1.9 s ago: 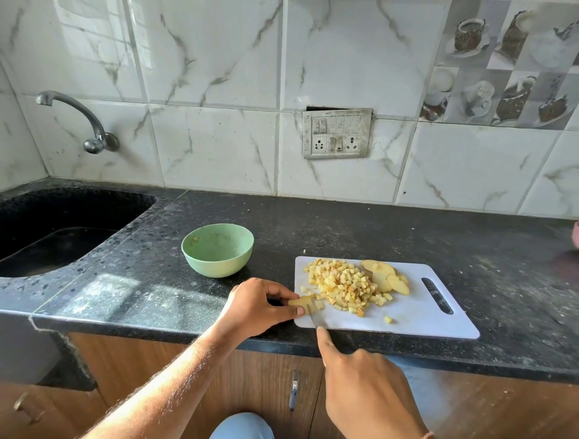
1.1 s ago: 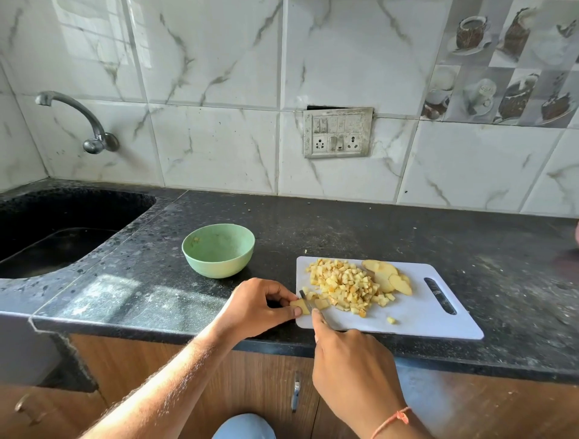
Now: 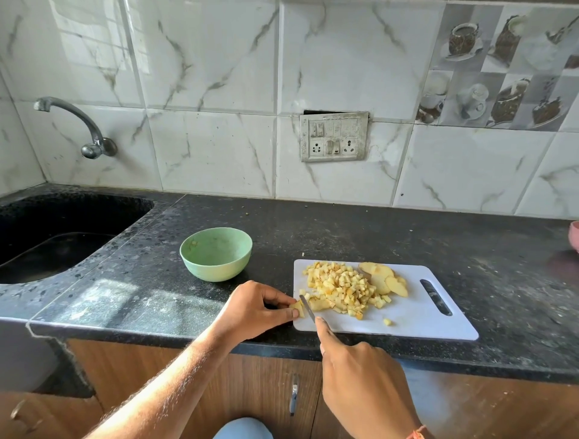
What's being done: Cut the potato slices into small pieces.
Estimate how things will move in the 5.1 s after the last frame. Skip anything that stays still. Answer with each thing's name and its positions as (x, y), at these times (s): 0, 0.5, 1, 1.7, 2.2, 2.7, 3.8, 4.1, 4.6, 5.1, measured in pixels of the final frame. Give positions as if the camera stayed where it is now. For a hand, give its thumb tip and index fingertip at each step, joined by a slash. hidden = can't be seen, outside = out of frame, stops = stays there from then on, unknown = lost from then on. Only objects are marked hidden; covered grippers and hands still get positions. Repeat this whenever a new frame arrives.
small knife with yellow handle: (314, 318) (315, 306) (305, 313) (321, 325) (360, 292) (378, 280) (382, 280) (383, 277) (390, 273) (405, 265)
left hand: (298, 312)/(297, 303) (303, 309)/(297, 304) (300, 307)/(298, 304) (301, 307)/(297, 303) (302, 308)/(297, 303) (312, 291)/(314, 287) (311, 294)/(309, 290) (311, 267)/(319, 275) (365, 257)/(365, 254) (368, 257)/(370, 246)
right hand: (330, 342)/(321, 295) (329, 326)/(322, 285) (326, 344)/(308, 294) (350, 353)/(326, 307) (374, 308)/(358, 285) (391, 295)/(380, 273) (393, 291)/(384, 269) (397, 287)/(386, 266) (405, 285)/(394, 266) (418, 281)/(408, 261)

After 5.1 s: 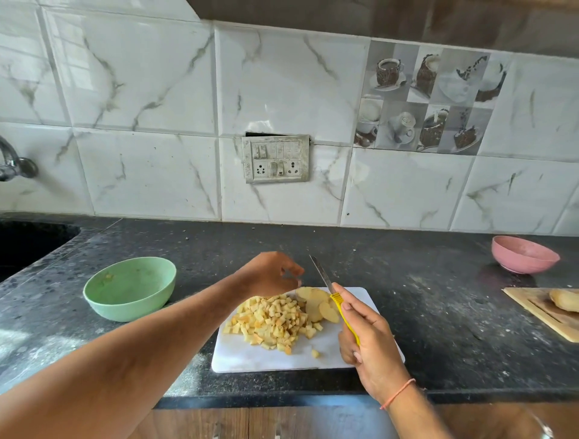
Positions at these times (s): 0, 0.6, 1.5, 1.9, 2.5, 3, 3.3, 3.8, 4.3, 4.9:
small knife with yellow handle: (332, 291) (338, 288) (340, 288) (335, 291) (227, 344) (246, 336) (253, 332) (245, 331) (243, 335) (238, 332)
large oval potato slice: (314, 302) (319, 292) (300, 267) (213, 300) (195, 300) (207, 319) (223, 338) stops
left hand: (301, 283)/(305, 270) (313, 304)/(317, 279) (289, 260)/(292, 256) (200, 293)/(208, 290) (186, 296)/(193, 291) (200, 303)/(209, 292) (221, 317)/(230, 311) (227, 353)/(229, 315) (226, 357)/(226, 314) (233, 352)/(230, 312)
right hand: (345, 307)/(335, 286) (349, 304)/(342, 284) (352, 302)/(346, 283) (346, 304)/(339, 284) (241, 357)/(230, 319) (266, 361)/(253, 318) (275, 356)/(261, 313) (256, 342)/(249, 308) (251, 338)/(245, 304) (260, 351)/(243, 317)

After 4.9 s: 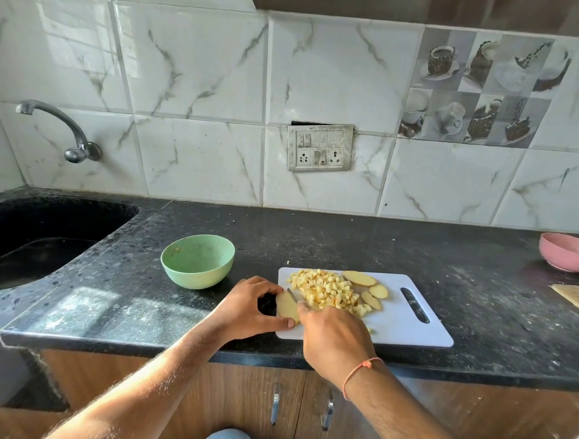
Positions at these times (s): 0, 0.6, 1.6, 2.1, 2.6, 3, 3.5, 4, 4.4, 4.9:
small knife with yellow handle: (299, 305) (312, 332) (293, 302) (304, 327) (313, 324) (291, 306) (298, 324) (311, 334) (293, 305) (310, 309)
left hand: (293, 323)/(284, 289) (293, 323)/(283, 289) (287, 320)/(283, 290) (288, 321)/(282, 291) (289, 321)/(278, 297) (285, 317)/(278, 298) (284, 317)/(281, 298) (283, 317)/(278, 297) (283, 317)/(274, 277) (283, 317)/(276, 278)
right hand: (320, 322)/(301, 293) (338, 357)/(317, 315) (312, 321)/(295, 288) (329, 352)/(308, 312) (329, 345)/(315, 304) (304, 320)/(291, 291) (324, 348)/(301, 309) (330, 352)/(317, 309) (308, 323)/(297, 287) (323, 331)/(313, 288)

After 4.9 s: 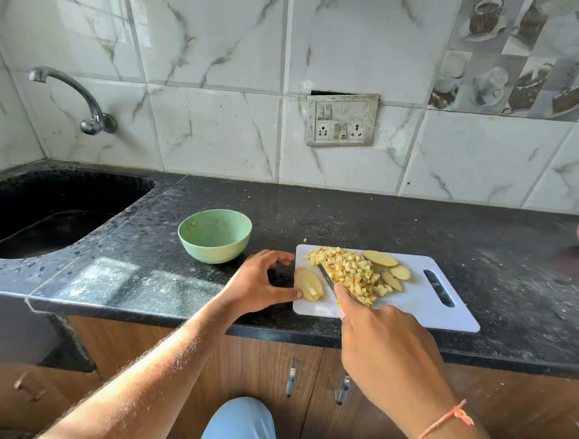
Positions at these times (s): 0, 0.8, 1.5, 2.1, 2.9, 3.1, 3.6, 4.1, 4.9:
small knife with yellow handle: (333, 287) (307, 290) (314, 294) (330, 319) (350, 277) (347, 278) (342, 298) (334, 293) (332, 289)
left hand: (301, 294)/(294, 256) (300, 293)/(293, 254) (303, 292)/(299, 244) (301, 294)/(302, 249) (318, 299)/(312, 274) (316, 297)/(302, 277) (283, 275)/(301, 270) (278, 278)/(302, 271) (314, 292)/(307, 276)
right hand: (346, 310)/(336, 266) (331, 313)/(310, 275) (347, 319)/(316, 278) (362, 352)/(334, 300) (360, 293)/(350, 268) (358, 290)/(348, 267) (353, 309)/(342, 279) (346, 314)/(338, 279) (340, 299)/(334, 267)

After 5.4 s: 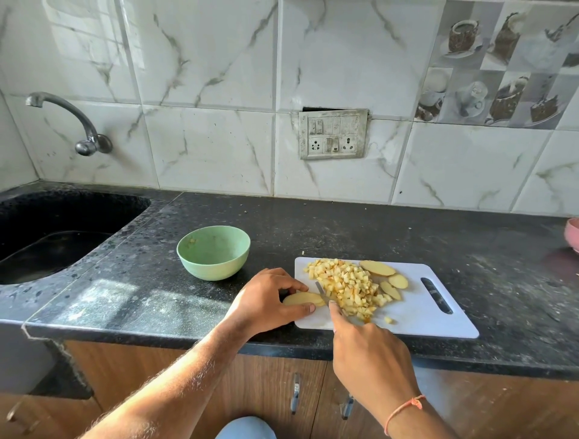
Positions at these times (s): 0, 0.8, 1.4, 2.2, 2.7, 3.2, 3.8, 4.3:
small knife with yellow handle: (327, 302) (325, 315) (327, 304) (330, 318) (335, 306) (319, 308) (314, 315) (332, 311)
left hand: (313, 305)/(307, 288) (312, 304)/(307, 293) (306, 306)/(300, 292) (306, 303)/(300, 293) (308, 294)/(303, 292) (303, 301)/(295, 298) (303, 301)/(295, 300) (304, 300)/(300, 299)
right hand: (342, 322)/(333, 284) (350, 344)/(331, 300) (342, 324)/(331, 287) (352, 345)/(334, 300) (348, 325)/(339, 288) (335, 331)/(324, 289) (336, 349)/(316, 302) (347, 336)/(337, 293)

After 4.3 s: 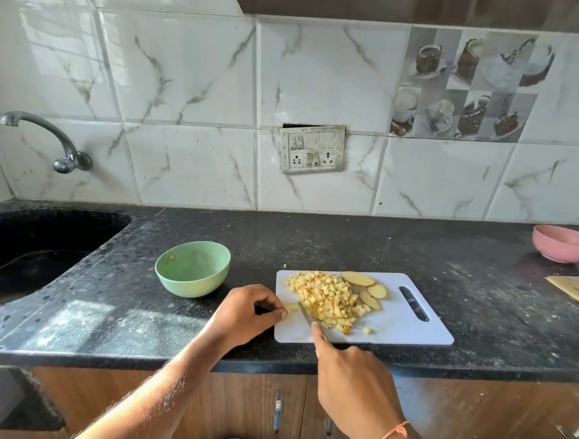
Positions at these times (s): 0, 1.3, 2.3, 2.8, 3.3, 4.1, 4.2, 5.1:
small knife with yellow handle: (310, 323) (300, 321) (285, 309) (282, 314) (284, 310) (302, 323) (300, 321) (299, 313)
large oval potato slice: (289, 309) (278, 313) (279, 308) (277, 312) (279, 310) (282, 307) (283, 306) (277, 312)
left hand: (284, 314)/(280, 312) (269, 321)/(281, 301) (280, 313)/(276, 306) (280, 314)/(276, 309) (280, 313)/(275, 310) (280, 315)/(276, 311) (280, 314)/(277, 311) (274, 318)/(276, 307)
right hand: (325, 348)/(315, 306) (319, 340)/(306, 305) (300, 337)/(289, 295) (296, 345)/(287, 303) (296, 336)/(288, 296) (324, 352)/(308, 307) (320, 349)/(306, 305) (313, 336)/(304, 296)

